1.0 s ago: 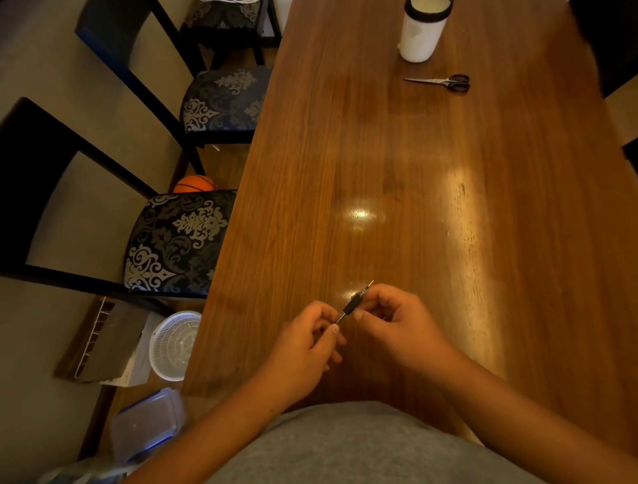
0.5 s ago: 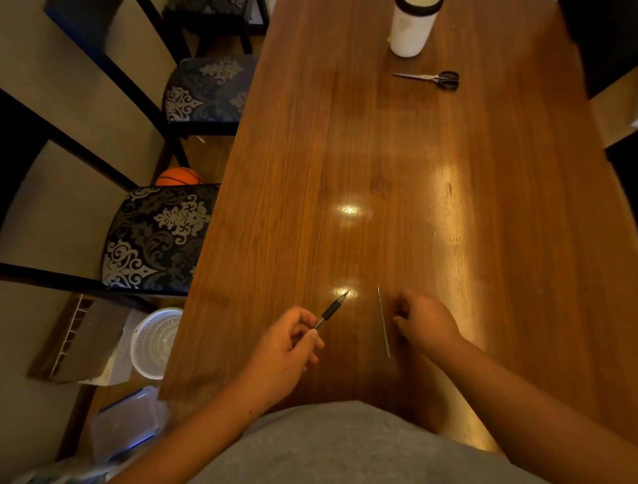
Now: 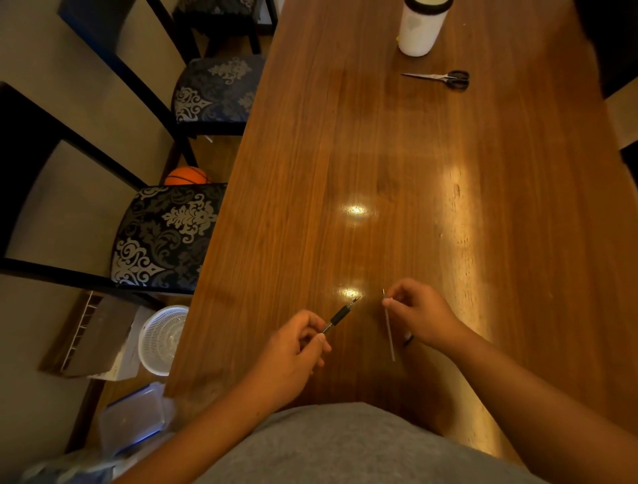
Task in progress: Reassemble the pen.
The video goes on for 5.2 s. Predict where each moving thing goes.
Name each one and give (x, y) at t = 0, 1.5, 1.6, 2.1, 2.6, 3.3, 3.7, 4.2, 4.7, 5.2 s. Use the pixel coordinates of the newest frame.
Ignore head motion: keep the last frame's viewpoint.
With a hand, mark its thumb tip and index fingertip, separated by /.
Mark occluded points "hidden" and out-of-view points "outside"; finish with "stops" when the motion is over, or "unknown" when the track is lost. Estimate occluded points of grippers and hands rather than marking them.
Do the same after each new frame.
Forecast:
pen barrel with black grip: (329, 325) (338, 343) (336, 345) (340, 350) (351, 343) (351, 342) (345, 336) (321, 334) (318, 350) (336, 342)
silver pen tip cone: hidden hidden (375, 305) (375, 309) (387, 306) (391, 309) (371, 311) (353, 312) (348, 330) (368, 319)
dark pen cap: (408, 339) (408, 339) (408, 339) (408, 339) (408, 339) (408, 339) (408, 339) (408, 339) (412, 327) (386, 321)
left hand: (323, 334)/(331, 330) (329, 344)/(343, 352) (327, 343)/(345, 354) (335, 348)/(352, 357) (344, 343)/(364, 354) (342, 345)/(349, 349) (341, 344)/(341, 344) (317, 340)/(319, 339) (314, 356)/(316, 355) (330, 349)/(333, 347)
right hand: (385, 301)/(387, 302) (362, 310)/(366, 315) (365, 313)/(355, 305) (370, 319)/(358, 304) (384, 314)/(369, 303) (384, 314)/(374, 315) (379, 309)/(374, 322) (423, 318)/(426, 331) (406, 330)/(415, 343) (387, 303)/(386, 299)

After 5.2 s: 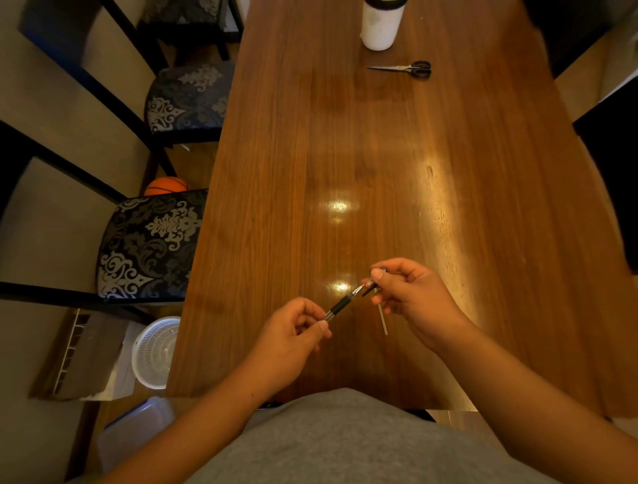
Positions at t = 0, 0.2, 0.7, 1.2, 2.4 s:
pen barrel with black grip: (329, 315) (331, 318) (334, 314) (339, 314) (338, 327)
dark pen cap: (373, 285) (375, 292) (363, 298) (366, 282) (359, 302)
left hand: (324, 322)/(326, 320) (327, 324)/(329, 322) (330, 320)/(334, 321) (334, 318)/(340, 320) (341, 334)/(328, 329)
right hand: (372, 272)/(371, 270) (372, 276)/(370, 273) (364, 278)/(360, 281) (361, 278)/(360, 277) (413, 354)/(424, 312)

